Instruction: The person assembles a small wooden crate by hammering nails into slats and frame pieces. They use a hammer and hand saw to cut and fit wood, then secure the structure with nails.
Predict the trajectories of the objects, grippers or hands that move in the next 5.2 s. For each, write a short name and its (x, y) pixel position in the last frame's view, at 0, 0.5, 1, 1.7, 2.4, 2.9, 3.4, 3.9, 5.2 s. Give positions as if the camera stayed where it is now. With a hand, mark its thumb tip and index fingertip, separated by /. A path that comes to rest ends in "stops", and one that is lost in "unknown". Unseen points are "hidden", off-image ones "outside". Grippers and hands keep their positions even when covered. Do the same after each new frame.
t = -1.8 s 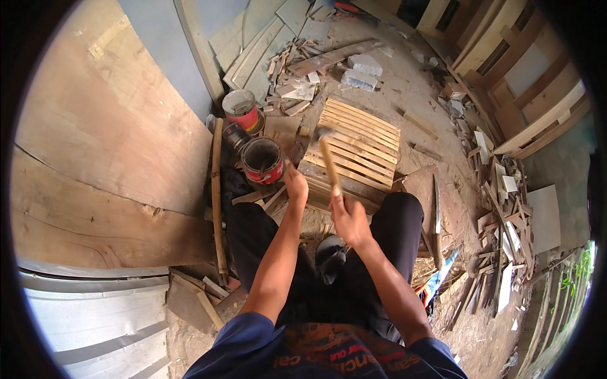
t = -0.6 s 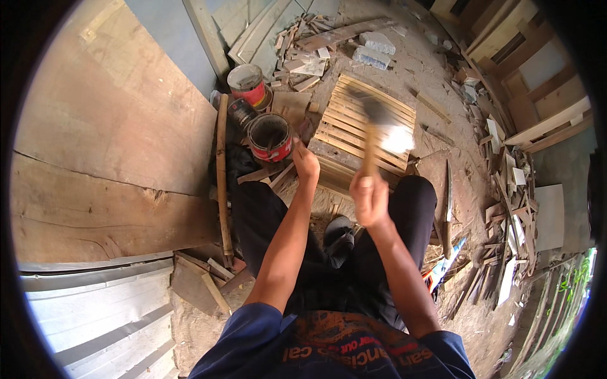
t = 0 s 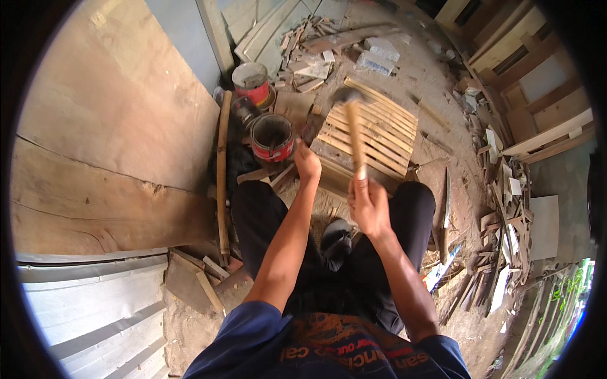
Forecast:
claw hammer with wooden handle: (357, 137) (400, 143) (410, 117) (335, 149) (438, 154) (477, 193) (475, 197) (479, 203) (487, 222)
slatted wooden crate: (367, 136) (367, 136) (367, 136) (367, 136) (367, 136) (375, 137) (381, 143) (365, 139) (360, 155)
left hand: (298, 136)/(314, 140) (297, 140)/(308, 144) (301, 138)/(310, 142) (288, 137)/(300, 139) (286, 133)/(289, 137) (370, 160)/(363, 156) (383, 159)/(381, 131) (390, 163)/(393, 125) (333, 134)/(329, 104)
right hand: (360, 172)/(351, 192) (391, 170)/(375, 191) (395, 162)/(371, 179) (343, 177)/(342, 200) (438, 182)/(414, 198) (471, 214)/(450, 222) (470, 217)/(448, 226) (467, 228)/(443, 238) (476, 249)/(451, 256)

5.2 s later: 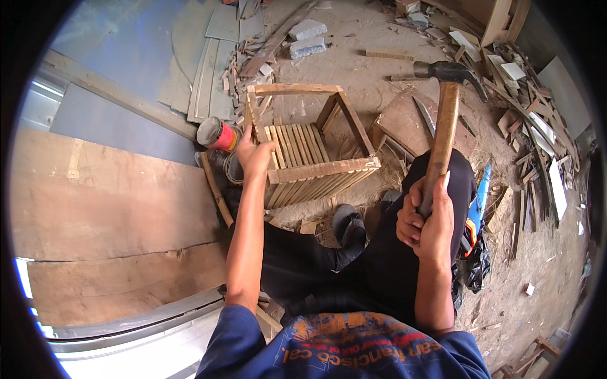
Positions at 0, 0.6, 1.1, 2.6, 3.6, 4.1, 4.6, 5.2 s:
claw hammer with wooden handle: (443, 133) (444, 130) (441, 130) (432, 173) (419, 195) (420, 205) (416, 206) (411, 199)
slatted wooden crate: (308, 144) (321, 146) (321, 142) (321, 141) (324, 173) stops
left hand: (271, 143)/(257, 121) (279, 168)/(264, 152) (325, 164)/(323, 165) (329, 171)/(320, 183) (342, 219)/(334, 224) (341, 217)/(333, 219) (344, 224)/(336, 229) (343, 221)/(335, 226)
right hand: (447, 175)/(417, 199) (450, 173)/(418, 199) (449, 171)/(420, 196) (445, 210)/(417, 234) (427, 216)/(414, 233) (425, 219)/(415, 229) (419, 215)/(413, 226) (420, 213)/(415, 225)

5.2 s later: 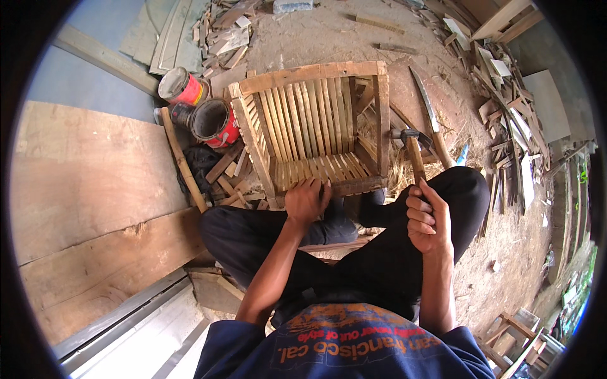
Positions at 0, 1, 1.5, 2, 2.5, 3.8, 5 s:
claw hammer with wooden handle: (417, 166) (420, 169) (421, 168) (420, 167) (419, 166) (426, 162) (408, 228)
slatted wooden crate: (312, 131) (309, 99) (309, 103) (311, 122) (310, 133) (308, 98) (319, 100)
left hand: (328, 185)/(319, 190) (321, 130)/(305, 144) (321, 140)/(308, 153) (327, 175)/(317, 180) (329, 187)/(320, 192) (316, 114)/(301, 127) (321, 117)/(315, 102)
right hand: (425, 181)/(421, 193) (424, 179)/(421, 192) (424, 180)/(421, 191) (422, 179)/(421, 191) (421, 178)/(420, 191) (419, 181)/(418, 196) (397, 240)/(401, 246)

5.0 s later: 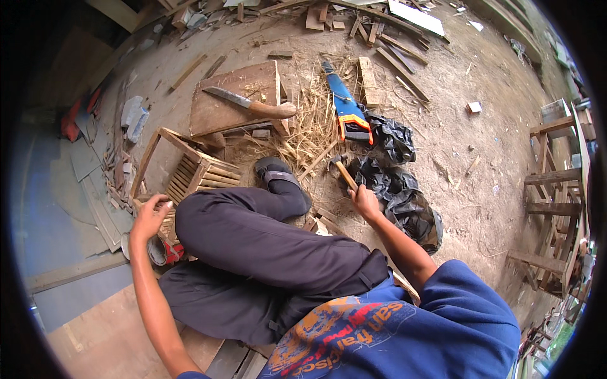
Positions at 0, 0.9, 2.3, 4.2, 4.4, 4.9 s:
T-shaped pair of joined wood sticks: (360, 30) (360, 30) (360, 30) (357, 55) (355, 72) (357, 76)
left hand: (170, 205)/(166, 197) (198, 158)/(192, 151) (314, 73)/(311, 68) (313, 59)/(314, 59) (317, 56)/(317, 56) (306, 61)/(308, 61)
right hand: (349, 192)/(359, 192) (340, 126)/(345, 137) (403, 109)/(407, 113) (376, 69)/(373, 61) (377, 84)/(371, 72) (403, 76)/(409, 70)

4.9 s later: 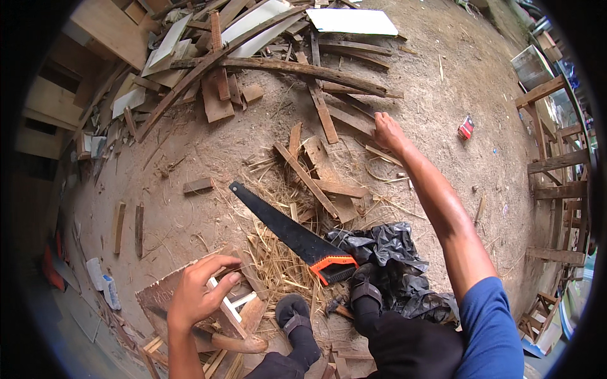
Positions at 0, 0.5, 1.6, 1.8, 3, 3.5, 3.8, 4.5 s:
F-shaped wooden frame piece: (322, 93) (322, 93) (322, 93) (322, 93) (322, 93) (314, 70) (309, 68) (369, 61)
long dark weathered plank: (289, 65) (289, 65) (253, 69) (241, 70) (245, 73) stops
left hand: (236, 277)/(238, 263) (226, 274)/(226, 260) (218, 271)/(220, 260) (219, 272)/(220, 260) (236, 284)/(235, 268) (231, 284)/(229, 271) (232, 280)/(229, 267) (239, 288)/(237, 274)
right hand: (372, 130)/(376, 116) (375, 122)/(379, 114) (282, 86)/(295, 75) (296, 75)/(308, 70) (351, 86)/(362, 74) (368, 103)/(362, 85) (352, 105)/(360, 101) (387, 100)/(401, 105)

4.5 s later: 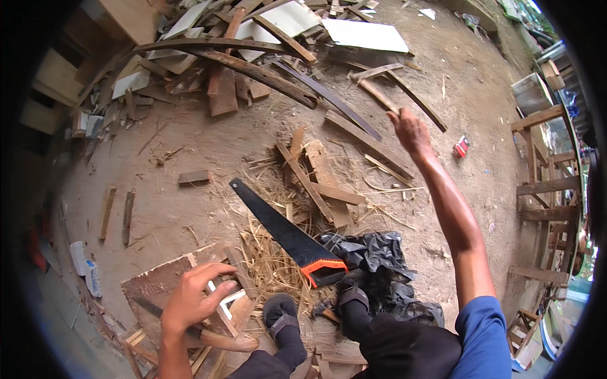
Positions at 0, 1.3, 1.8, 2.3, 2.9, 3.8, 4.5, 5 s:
T-shaped pair of joined wood sticks: (313, 187) (313, 187) (313, 187) (313, 187) (313, 187) (329, 189) (377, 207) (381, 226)
F-shaped wooden frame piece: (381, 74) (339, 259) (299, 258) (271, 239) (250, 229) (126, 166) (90, 192) (117, 190)
left hand: (235, 286)/(233, 272) (250, 244)/(296, 245) (289, 266)/(291, 274) (268, 271)/(277, 279) (238, 280)/(261, 286) (165, 278)/(196, 279) (145, 293)/(170, 284) (224, 285)/(228, 285)
right hand: (388, 112)/(402, 118) (407, 238)/(389, 237) (390, 251)/(388, 258) (375, 250)/(373, 246) (369, 265)/(376, 279) (332, 206)/(337, 208) (397, 241)/(377, 238) (404, 277)/(369, 267)

